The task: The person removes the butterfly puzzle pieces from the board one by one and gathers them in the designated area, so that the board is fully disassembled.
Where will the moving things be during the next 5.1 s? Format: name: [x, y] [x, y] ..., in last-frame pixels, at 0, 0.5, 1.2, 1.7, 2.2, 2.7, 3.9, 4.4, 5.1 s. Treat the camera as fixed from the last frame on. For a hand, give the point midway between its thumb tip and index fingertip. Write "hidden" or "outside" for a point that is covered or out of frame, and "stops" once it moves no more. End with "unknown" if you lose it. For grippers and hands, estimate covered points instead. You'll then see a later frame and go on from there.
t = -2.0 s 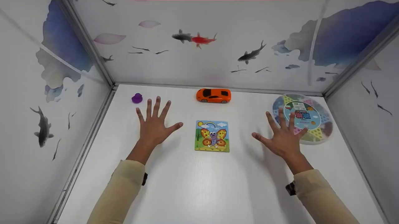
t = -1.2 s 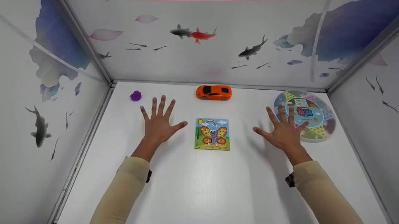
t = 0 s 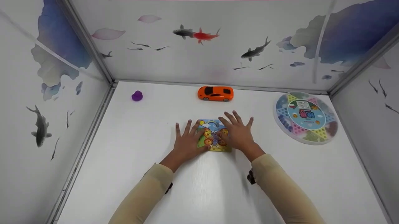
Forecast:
jigsaw piece with yellow sun: [204, 124] [204, 124] [204, 124] [201, 123] [202, 124] [202, 123] [237, 126] [236, 126] hidden
right hand: [221, 126] [213, 131] [207, 129] [207, 127] [207, 127] [204, 127] [239, 129] [238, 130] [222, 131]

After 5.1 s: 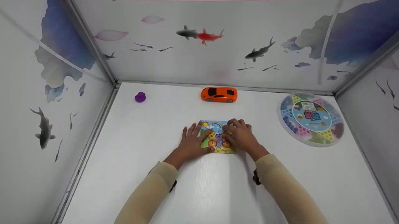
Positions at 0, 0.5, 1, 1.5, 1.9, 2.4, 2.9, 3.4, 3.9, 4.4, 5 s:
blue jigsaw piece with rainbow: [218, 126] [218, 126] [215, 127] [216, 127] [216, 127] [216, 127] [216, 126] [220, 125] [227, 125] [239, 126] [253, 127]
right hand: [225, 133] [218, 130] [218, 129] [218, 130] [218, 129] [218, 129] [218, 128] [221, 129] [228, 128] [240, 128] [254, 128]

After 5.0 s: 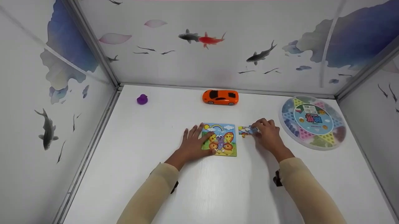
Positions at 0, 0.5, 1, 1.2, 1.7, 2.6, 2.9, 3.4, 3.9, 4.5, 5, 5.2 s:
right hand: [255, 131] [257, 133] [256, 134] [255, 134] [255, 134] [241, 133] [234, 132] [230, 131] [228, 130] stops

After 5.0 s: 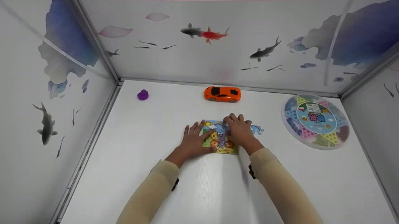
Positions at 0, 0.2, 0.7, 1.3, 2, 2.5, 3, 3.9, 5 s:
jigsaw piece with cloud and wing tip: [228, 126] [227, 126] [227, 126] [228, 126] [228, 126] [228, 127] [231, 128] [247, 127] [268, 130]
right hand: [228, 129] [228, 128] [228, 128] [228, 128] [227, 130] [229, 131] [229, 133] [247, 132] [268, 132]

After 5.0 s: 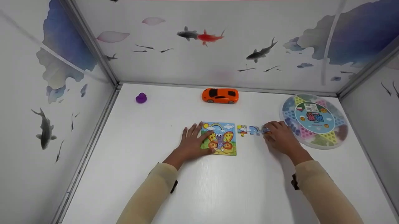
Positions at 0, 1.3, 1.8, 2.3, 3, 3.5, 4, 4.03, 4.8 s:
right hand: [266, 132] [265, 132] [248, 133] [224, 139] [208, 138] stops

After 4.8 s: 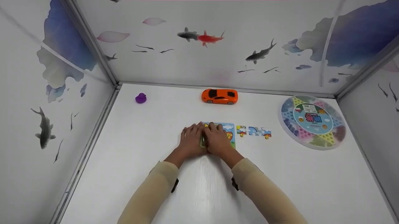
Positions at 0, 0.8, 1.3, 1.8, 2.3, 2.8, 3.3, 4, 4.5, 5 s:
jigsaw piece with green tree and yellow wing: [204, 138] [205, 137] [211, 136] [228, 138] [240, 143] [240, 144] [240, 143] [241, 142] hidden hidden
right hand: [207, 136] [208, 138] [214, 139] [228, 139] [242, 147] [243, 148] [243, 147] [240, 145] [226, 141] [221, 138]

